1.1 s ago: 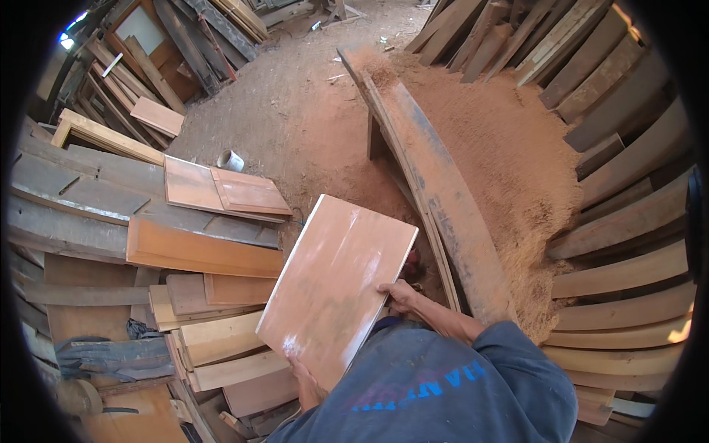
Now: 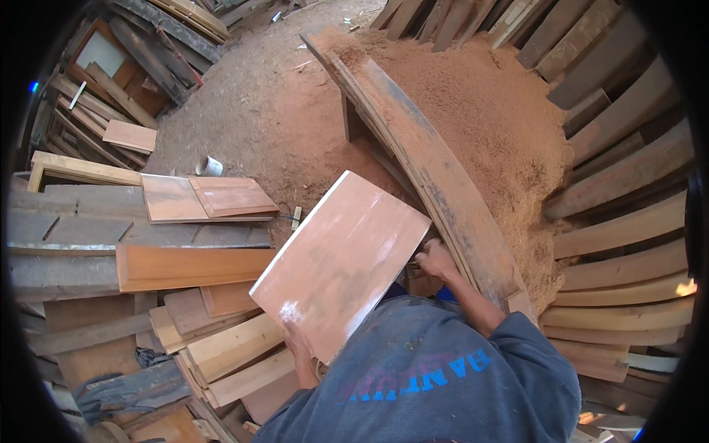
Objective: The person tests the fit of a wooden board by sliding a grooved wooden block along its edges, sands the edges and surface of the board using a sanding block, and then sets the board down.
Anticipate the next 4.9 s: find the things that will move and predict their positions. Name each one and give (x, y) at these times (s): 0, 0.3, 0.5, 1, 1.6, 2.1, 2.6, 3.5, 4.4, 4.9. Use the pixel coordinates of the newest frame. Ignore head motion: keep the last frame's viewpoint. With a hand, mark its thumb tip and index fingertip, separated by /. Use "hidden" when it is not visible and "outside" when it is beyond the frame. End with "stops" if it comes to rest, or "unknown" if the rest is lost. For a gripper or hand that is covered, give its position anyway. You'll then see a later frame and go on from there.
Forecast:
wide pinkish wooden board with white edges: (341, 264) (352, 259) (354, 261) (351, 253) (356, 257) (367, 233) (381, 212) (385, 89) (382, 91) (391, 85)
long narrow wooden strip: (401, 158) (401, 158) (401, 158) (401, 158) (401, 158) (401, 158) (414, 145) (393, 120) (423, 145) (426, 148)
left hand: (286, 316)/(294, 323) (290, 297)/(291, 307) (292, 301)/(291, 310) (286, 307)/(288, 312) (279, 313)/(288, 313) (293, 280)/(302, 280) (300, 265)/(304, 263) (327, 121)/(338, 121) (310, 111)/(316, 117) (366, 188)/(363, 195)
right hand: (420, 256)/(427, 249) (425, 262)/(438, 247) (425, 258)/(424, 264) (433, 251)/(427, 252) (427, 259)/(425, 259) (454, 244)/(450, 241) (475, 279)/(488, 271) (471, 304)/(482, 295) (450, 222)/(470, 207) (457, 217)/(477, 201)

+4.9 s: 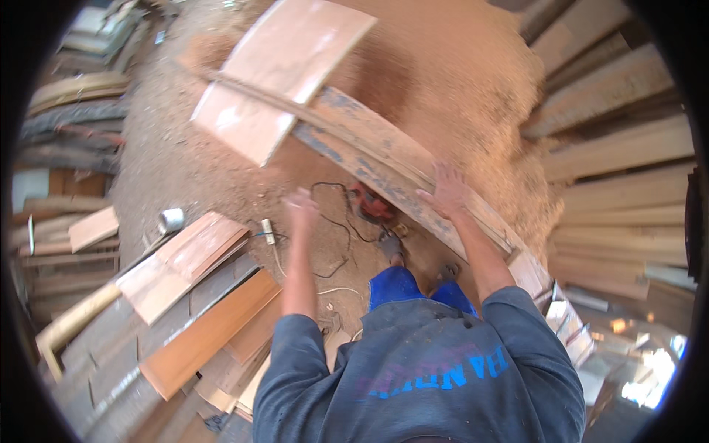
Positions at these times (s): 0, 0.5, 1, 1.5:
left hand: (310, 193)/(311, 200) (385, 319)/(389, 324) (393, 339)/(395, 336) (399, 374)/(394, 376)
right hand: (421, 192)/(438, 162) (439, 247)/(440, 222) (440, 279)/(442, 271) (376, 292)/(374, 285)

